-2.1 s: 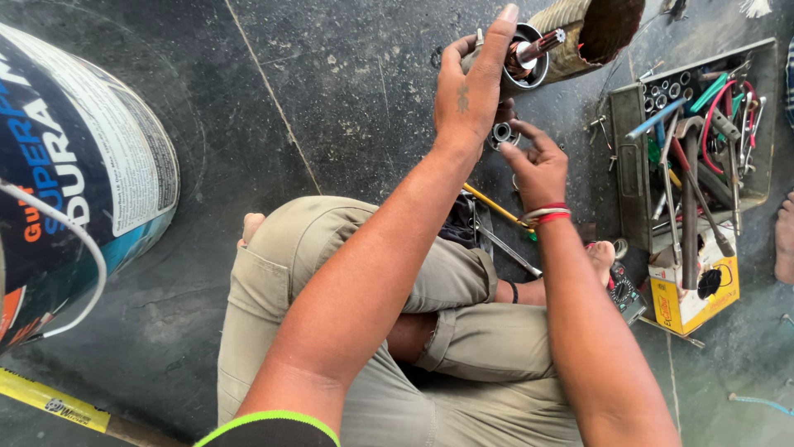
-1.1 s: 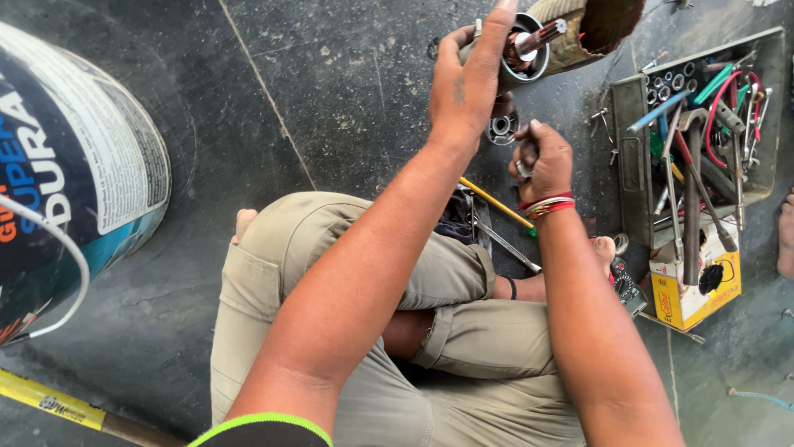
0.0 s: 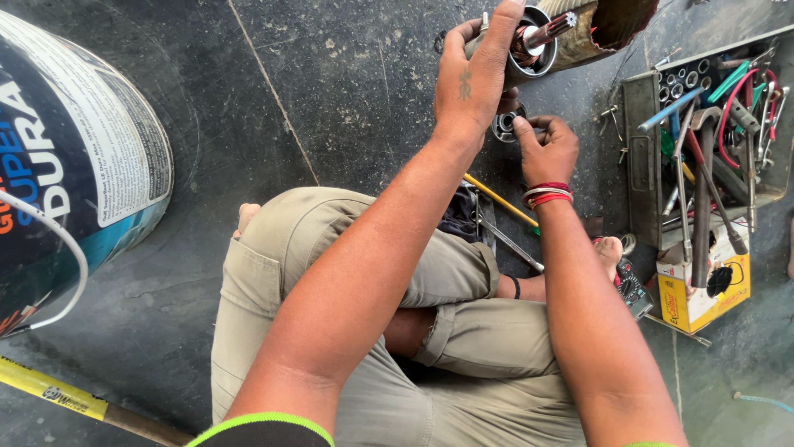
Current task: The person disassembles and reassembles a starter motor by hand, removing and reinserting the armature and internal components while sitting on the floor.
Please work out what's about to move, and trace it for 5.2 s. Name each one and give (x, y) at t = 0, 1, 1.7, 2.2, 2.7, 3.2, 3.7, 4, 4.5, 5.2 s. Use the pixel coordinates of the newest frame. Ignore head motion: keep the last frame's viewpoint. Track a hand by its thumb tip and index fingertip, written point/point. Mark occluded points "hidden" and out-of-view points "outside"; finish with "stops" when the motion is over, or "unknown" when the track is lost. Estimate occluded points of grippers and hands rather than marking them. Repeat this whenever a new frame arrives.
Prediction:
starter motor body with armature: (520, 43) (518, 43) (521, 47) (519, 48) (517, 47) (519, 45) (515, 47) (514, 51) (542, 78) (520, 73)
left hand: (512, 8)/(485, 28) (513, 10)/(484, 26) (515, 14)/(487, 28) (513, 12)/(486, 30) (510, 9)/(483, 27) (510, 12)/(480, 24) (510, 9)/(483, 29) (506, 14)/(482, 29) (538, 33)/(515, 49) (506, 22)/(504, 49)
right hand: (519, 121)/(528, 124) (518, 125)/(535, 94) (515, 128)/(533, 90) (533, 118)/(545, 93) (533, 127)/(519, 102) (507, 130)/(516, 92) (517, 127)/(526, 97) (503, 127)/(524, 105) (537, 219)/(534, 196) (455, 223)/(466, 192)

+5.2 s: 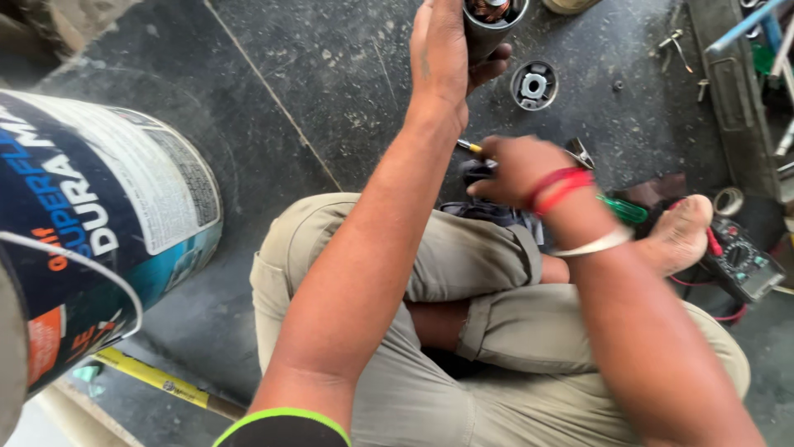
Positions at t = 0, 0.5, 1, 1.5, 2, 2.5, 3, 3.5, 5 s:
starter motor body with armature: (491, 20) (489, 26) (505, 26) (500, 38) (473, 43) (458, 22) (462, 20) (491, 20) (453, 19)
round metal motor end cap: (533, 86) (533, 86) (531, 95) (564, 32) (554, 17) (523, 22) (525, 24) (544, 34) (505, 50)
small tabbed metal washer: (533, 86) (533, 86) (532, 94) (566, 32) hidden hidden hidden hidden hidden
left hand: outside/(472, 1) outside/(473, 5) outside/(502, 14) outside/(455, 16) (491, 9)/(431, 17) (501, 5)/outside (501, 1)/outside (470, 0)/outside outside
right hand: (474, 192)/(481, 158) (479, 165)/(472, 144) (540, 92)/(550, 78) (583, 40)/(596, 18) (550, 34)/(575, 20) (514, 44)/(544, 18) (515, 62)/(542, 21) (504, 80)/outside (462, 84)/outside

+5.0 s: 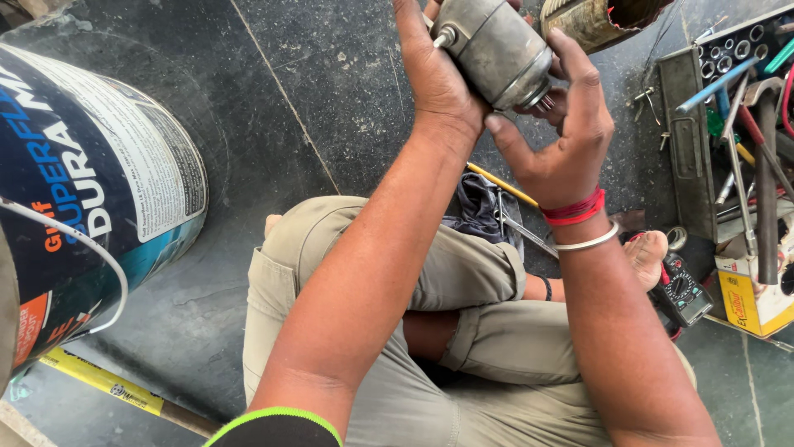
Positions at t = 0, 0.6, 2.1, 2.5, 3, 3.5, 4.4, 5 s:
starter motor body with armature: (489, 47) (493, 52) (507, 47) (511, 41) (505, 44) (552, 69) (525, 56) (513, 46)
round metal motor end cap: (526, 83) (521, 92) (519, 76) (507, 77) (500, 77) (552, 95) (539, 77) (525, 66)
long thin through bolt: hidden hidden hidden hidden hidden (726, 52) (675, 59) (646, 64)
left hand: outside outside outside (498, 2)/outside (487, 5)/(515, 9) (550, 55)/(554, 45) (526, 43)/(516, 28) (513, 31)/(507, 22)
right hand: (492, 111)/(563, 36) (490, 116)/(554, 60) (590, 81)/(546, 80) (473, 218)/(479, 210) (504, 206)/(508, 202) (722, 64)/(737, 42) (691, 81)/(699, 77) (674, 76)/(683, 73)

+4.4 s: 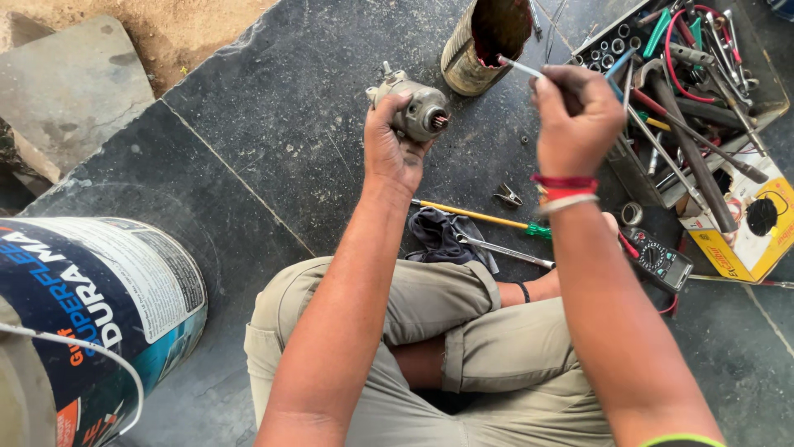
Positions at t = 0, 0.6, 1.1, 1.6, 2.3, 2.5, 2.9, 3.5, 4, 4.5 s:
long thin through bolt: (522, 68) (494, 83) (445, 109) (442, 108) (439, 108) (438, 106) (437, 106) (439, 108) (440, 106) hidden
left hand: (401, 97)/(397, 85) (387, 92)/(390, 82) (409, 92)/(394, 83) (410, 93)/(370, 78) (417, 93)/(370, 70) (416, 93)/(368, 71) (414, 93)/(367, 73) (418, 95)/(367, 72) (420, 94)/(370, 75) (420, 98)/(376, 83)
right hand: (543, 80)/(546, 76) (519, 85)/(524, 81) (465, 114)/(471, 107) (448, 125)/(456, 99) (445, 117)/(452, 106) (442, 113)/(449, 100) (444, 113)/(447, 103) (445, 113)/(449, 105) (443, 113)/(453, 105) (438, 108)/(452, 109)

